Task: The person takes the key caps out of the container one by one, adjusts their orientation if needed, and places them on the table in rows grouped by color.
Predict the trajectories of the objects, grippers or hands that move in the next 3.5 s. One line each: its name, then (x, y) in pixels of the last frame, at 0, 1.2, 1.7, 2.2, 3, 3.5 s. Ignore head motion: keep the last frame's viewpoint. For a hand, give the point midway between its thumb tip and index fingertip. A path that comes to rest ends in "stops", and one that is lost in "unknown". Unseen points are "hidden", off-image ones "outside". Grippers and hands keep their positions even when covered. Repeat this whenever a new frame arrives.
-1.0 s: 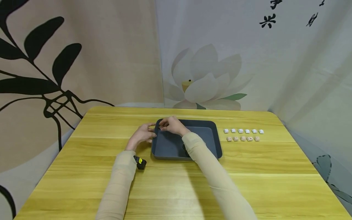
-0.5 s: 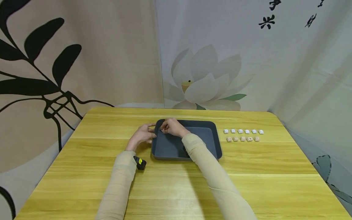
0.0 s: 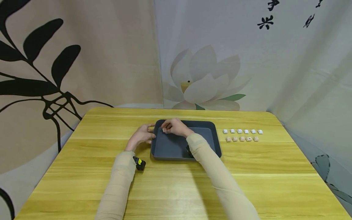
light pink keycap: (164, 130) (177, 121) (189, 119) (211, 117) (253, 127) (264, 137)
right hand: (160, 129) (171, 122) (185, 120) (206, 117) (248, 126) (258, 136)

